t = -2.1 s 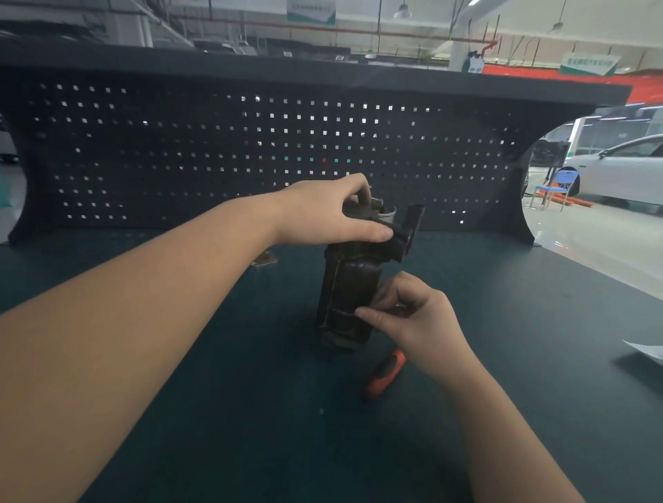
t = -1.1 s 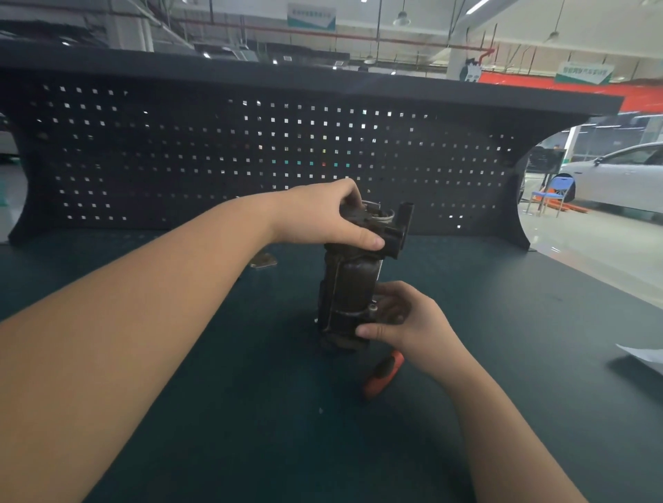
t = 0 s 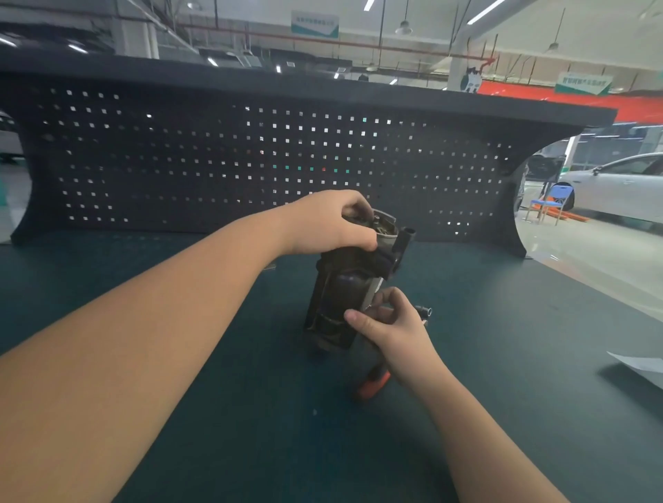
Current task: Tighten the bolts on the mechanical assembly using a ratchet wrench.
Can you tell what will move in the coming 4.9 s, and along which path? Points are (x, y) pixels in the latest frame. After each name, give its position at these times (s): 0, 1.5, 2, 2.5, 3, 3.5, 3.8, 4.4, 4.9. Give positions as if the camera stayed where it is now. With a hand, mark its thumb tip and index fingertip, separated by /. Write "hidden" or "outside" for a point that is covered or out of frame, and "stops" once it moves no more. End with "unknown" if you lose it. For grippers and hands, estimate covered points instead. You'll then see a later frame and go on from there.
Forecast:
black mechanical assembly: (350, 282) (330, 275) (330, 277) (330, 276) (330, 279) (327, 280) (340, 276) stops
red-handled ratchet wrench with extension: (383, 371) (383, 371) (383, 371) (383, 371) (383, 371) (383, 371) (383, 371) (383, 371) (428, 316)
left hand: (379, 243)/(379, 223) (350, 347)/(305, 285) (350, 330)/(318, 282) (335, 302)/(329, 278) (346, 317)/(339, 284) (347, 313)/(311, 251) (327, 256)/(284, 197) (380, 251)/(376, 230) (377, 251)/(366, 233)
right hand: (344, 313)/(371, 312) (321, 263)/(342, 222) (333, 243)/(340, 226) (332, 240)/(342, 221) (333, 241)/(339, 223) (333, 250)/(367, 202) (343, 251)/(389, 207) (379, 275)/(398, 270) (422, 320)/(418, 333)

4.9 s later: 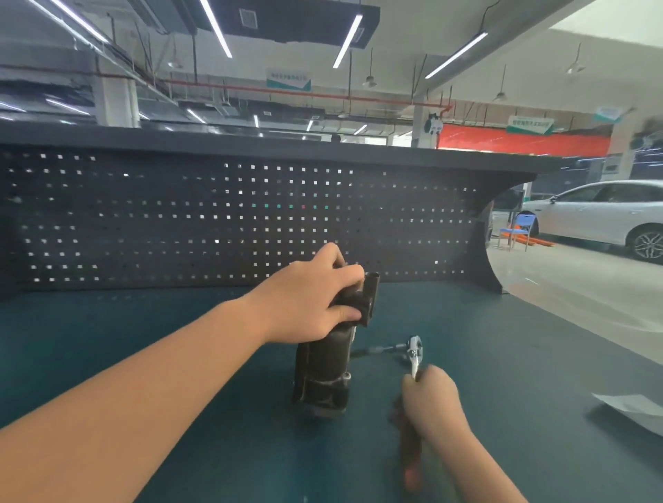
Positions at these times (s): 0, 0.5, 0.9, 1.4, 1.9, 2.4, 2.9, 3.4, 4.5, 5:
black mechanical assembly: (328, 342) (336, 341) (336, 340) (338, 339) (338, 339) (339, 335) (338, 335) (344, 333) (339, 329) (336, 329)
red-handled ratchet wrench with extension: (415, 375) (499, 325) (500, 261) (490, 251) (487, 243) (471, 225) (449, 217) (440, 216) (443, 236) (438, 229)
left hand: (359, 315)/(347, 298) (381, 297)/(358, 293) (378, 297)/(357, 294) (378, 298)/(357, 298) (378, 296)/(354, 302) (359, 275)/(375, 308) (391, 276)/(359, 304) (415, 280)/(361, 297) (392, 270)/(364, 286) (400, 275)/(351, 289)
right hand: (410, 377)/(407, 392) (484, 334)/(487, 353) (487, 267)/(489, 281) (475, 255)/(483, 277) (471, 246)/(484, 271) (455, 233)/(468, 252) (437, 218)/(434, 230) (436, 222)/(459, 233) (397, 226)/(436, 233) (403, 222)/(428, 234)

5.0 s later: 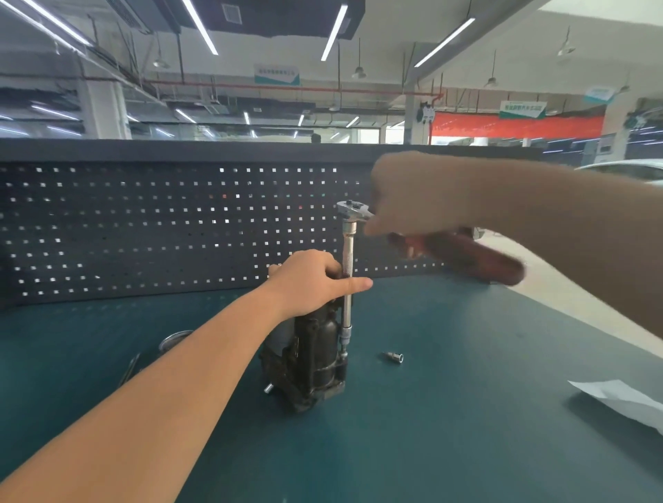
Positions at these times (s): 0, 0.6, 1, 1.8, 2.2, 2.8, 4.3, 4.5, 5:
red-handled ratchet wrench with extension: (396, 234) (380, 215) (377, 238) (373, 214) (381, 245) (380, 241) (355, 249) (368, 239) (408, 242)
left hand: (370, 278)/(323, 293) (360, 279)/(326, 294) (368, 285)/(323, 294) (354, 277)/(326, 294) (351, 277)/(332, 293) (361, 285)/(325, 300) (363, 303)/(345, 288) (351, 270)/(316, 292) (330, 302)/(342, 268)
right hand: (366, 227)/(389, 238) (377, 223)/(371, 213) (342, 234)/(355, 237) (373, 218)/(368, 213) (353, 233)/(379, 238) (349, 228)/(376, 238) (360, 224)/(377, 226) (351, 228)/(365, 221) (374, 231)/(386, 244)

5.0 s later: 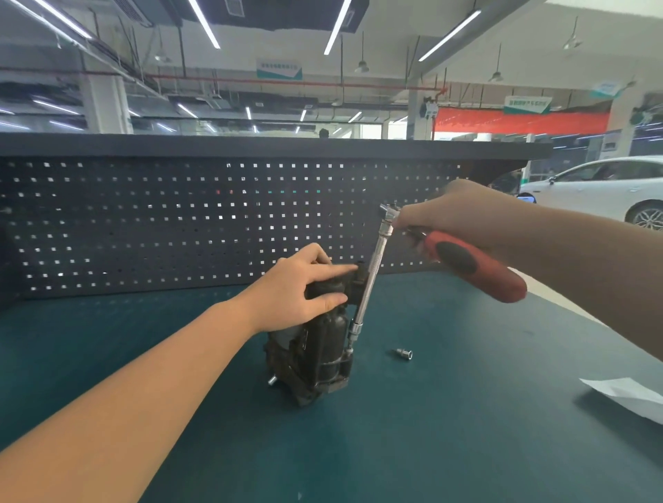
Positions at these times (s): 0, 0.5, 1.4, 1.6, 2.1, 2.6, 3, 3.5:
black mechanical assembly: (315, 332) (316, 332) (308, 323) (306, 325) (297, 347) (286, 392) stops
red-handled ratchet wrench with extension: (427, 240) (433, 242) (358, 340) (345, 338) (337, 358) (331, 402) (427, 342) (514, 235)
left hand: (343, 299)/(356, 265) (344, 334)/(329, 272) (318, 334)/(313, 269) (316, 335)/(306, 272) (317, 347)/(300, 284) (310, 396)/(283, 315) (293, 319)/(299, 314) (333, 332)/(308, 318)
right hand: (392, 228)/(404, 241) (379, 222)/(373, 214) (334, 294)/(326, 267) (310, 288)/(305, 275) (300, 301)/(291, 297) (289, 332)/(280, 333) (385, 309)/(358, 250) (441, 229)/(460, 215)

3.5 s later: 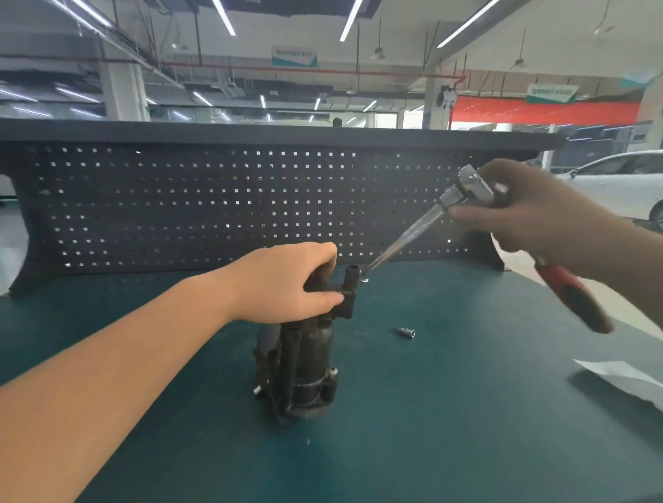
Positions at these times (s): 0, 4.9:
red-handled ratchet wrench with extension: (502, 213) (368, 206)
left hand: (341, 297)/(319, 284) (361, 297)/(335, 309)
right hand: (438, 207)/(457, 196) (355, 221)/(350, 196)

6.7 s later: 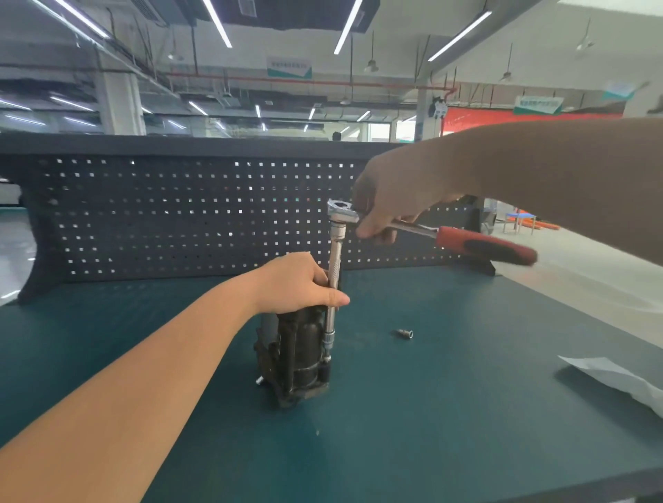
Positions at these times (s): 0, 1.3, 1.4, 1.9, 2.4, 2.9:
red-handled ratchet wrench with extension: (402, 226) (390, 235) (404, 224) (360, 259) (373, 229) (345, 216)
left hand: (348, 298)/(312, 309) (349, 294)/(335, 307) (352, 293)/(339, 307) (345, 288)/(311, 307) (349, 300)/(338, 303) (340, 295)/(328, 308)
right hand: (357, 239)/(367, 234) (340, 231)/(367, 216) (349, 227)/(368, 218) (321, 243)/(335, 244) (332, 221)/(374, 235) (324, 218)/(357, 225)

